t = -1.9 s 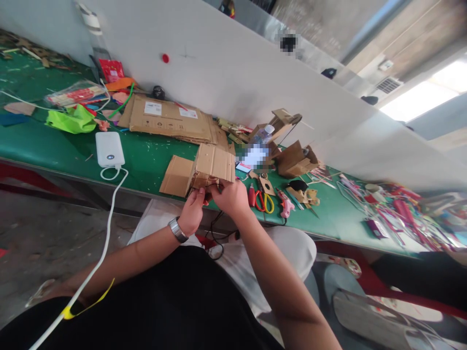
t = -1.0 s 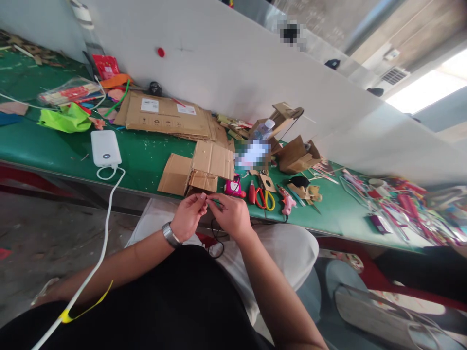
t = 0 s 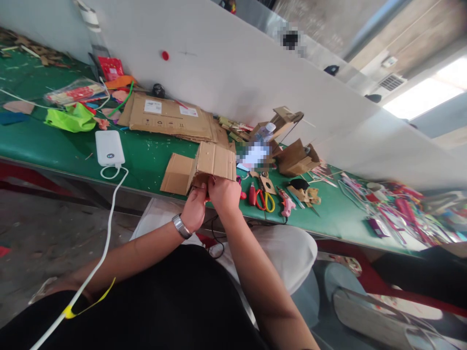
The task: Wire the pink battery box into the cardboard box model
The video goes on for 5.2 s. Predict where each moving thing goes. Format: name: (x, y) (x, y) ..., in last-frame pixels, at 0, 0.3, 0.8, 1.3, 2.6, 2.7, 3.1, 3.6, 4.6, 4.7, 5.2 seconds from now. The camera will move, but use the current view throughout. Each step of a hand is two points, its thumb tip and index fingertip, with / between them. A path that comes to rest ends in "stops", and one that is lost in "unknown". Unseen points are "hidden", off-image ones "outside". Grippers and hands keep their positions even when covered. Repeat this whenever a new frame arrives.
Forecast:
thin black string: hidden hidden hidden hidden (214, 207) (217, 207) hidden hidden (209, 224) (202, 220) (218, 245)
left hand: (207, 181)/(211, 187) (206, 181)/(210, 189) (206, 181)/(210, 189) (207, 182)/(209, 191) (218, 205)/(215, 210) (219, 205)/(217, 211) (218, 205)/(218, 207) (209, 206)/(206, 207) (208, 223)/(209, 225) (201, 219)/(200, 222) (134, 200)/(126, 205)
right hand: (213, 177)/(213, 182) (211, 180)/(210, 181) (212, 179)/(211, 177) (211, 183)/(210, 179) (219, 204)/(214, 202) (221, 208)/(216, 207) (252, 193)/(250, 190) (254, 198)/(256, 191) (231, 211)/(232, 199) (202, 244)/(202, 217) (299, 277)/(287, 279)

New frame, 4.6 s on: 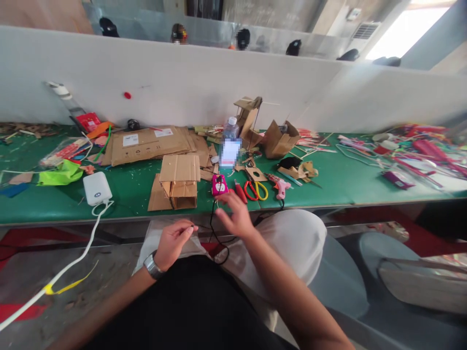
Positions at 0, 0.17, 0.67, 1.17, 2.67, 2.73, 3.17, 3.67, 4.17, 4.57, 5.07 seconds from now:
thin black string: (196, 229) (185, 228) (208, 247) hidden (187, 243) (187, 243) (191, 235) (191, 236) (194, 238) (193, 236) (175, 249)
left hand: (193, 228)/(197, 231) (184, 227)/(185, 230) (125, 228)/(120, 235) unknown
right hand: (215, 211)/(215, 199) (189, 250)/(186, 225) (286, 256)/(280, 263) (348, 248)/(333, 252) (203, 236)/(200, 241) (197, 243)/(195, 240) (205, 233)/(201, 240) (208, 231)/(201, 236) (198, 242)/(195, 248) (196, 235)/(193, 242) (185, 225)/(185, 216)

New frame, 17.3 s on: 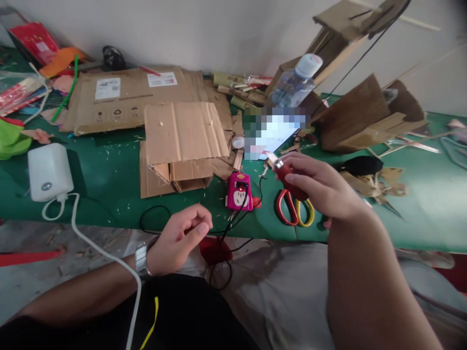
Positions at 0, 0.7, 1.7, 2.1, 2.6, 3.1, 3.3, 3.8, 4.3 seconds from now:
red utility knife: (287, 176) (260, 202) (299, 175) (280, 180) (276, 179) (272, 176) stops
left hand: (206, 224)/(207, 231) (248, 203)/(248, 192) (240, 260)/(211, 264) (223, 227)/(203, 268) (233, 232)/(229, 275) (240, 242)/(228, 278) (229, 221)/(219, 255) (213, 188)/(204, 213) (225, 204)/(226, 206)
right hand: (284, 171)/(285, 180) (258, 209)/(266, 212) (291, 179)/(295, 185) (275, 183)/(279, 186) (258, 178)/(252, 177) (216, 198)/(200, 191) (228, 192)/(217, 193) (240, 192)/(229, 189) (233, 199)/(233, 201)

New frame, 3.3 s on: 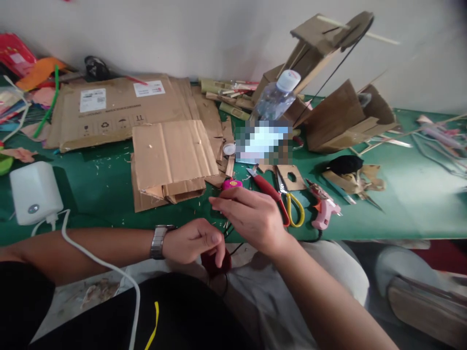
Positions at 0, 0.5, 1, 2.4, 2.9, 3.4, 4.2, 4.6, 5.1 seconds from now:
left hand: (222, 234)/(215, 266) (205, 202)/(198, 225) (218, 216)/(220, 215) (210, 210)/(215, 217) (207, 206)/(214, 214) (205, 206)/(212, 214) (211, 208)/(216, 215) (211, 215)/(212, 229) (211, 213)/(225, 214)
right hand: (220, 205)/(209, 206) (231, 205)/(220, 203) (225, 210)/(225, 212) (224, 213)/(228, 214) (227, 207)/(218, 210) (229, 208)/(222, 211) (220, 212)/(211, 209) (219, 210)/(208, 212) (239, 196)/(239, 210)

